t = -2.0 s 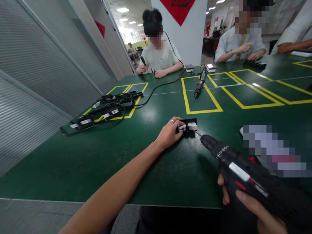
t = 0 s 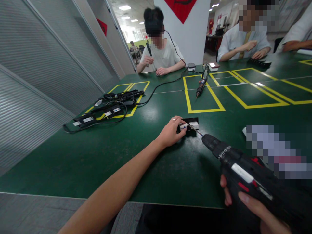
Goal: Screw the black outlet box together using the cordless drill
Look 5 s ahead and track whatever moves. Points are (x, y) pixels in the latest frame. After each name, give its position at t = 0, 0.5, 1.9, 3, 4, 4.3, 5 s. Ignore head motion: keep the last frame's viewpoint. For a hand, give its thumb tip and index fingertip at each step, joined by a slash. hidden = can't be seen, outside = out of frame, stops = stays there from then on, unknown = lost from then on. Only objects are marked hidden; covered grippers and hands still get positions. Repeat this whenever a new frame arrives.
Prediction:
right hand: (238, 188)/(230, 178) (238, 188)/(229, 183) (236, 186)/(227, 185) (237, 185)/(231, 183) (236, 186)/(229, 184) (237, 186)/(230, 183) (234, 181)/(226, 186)

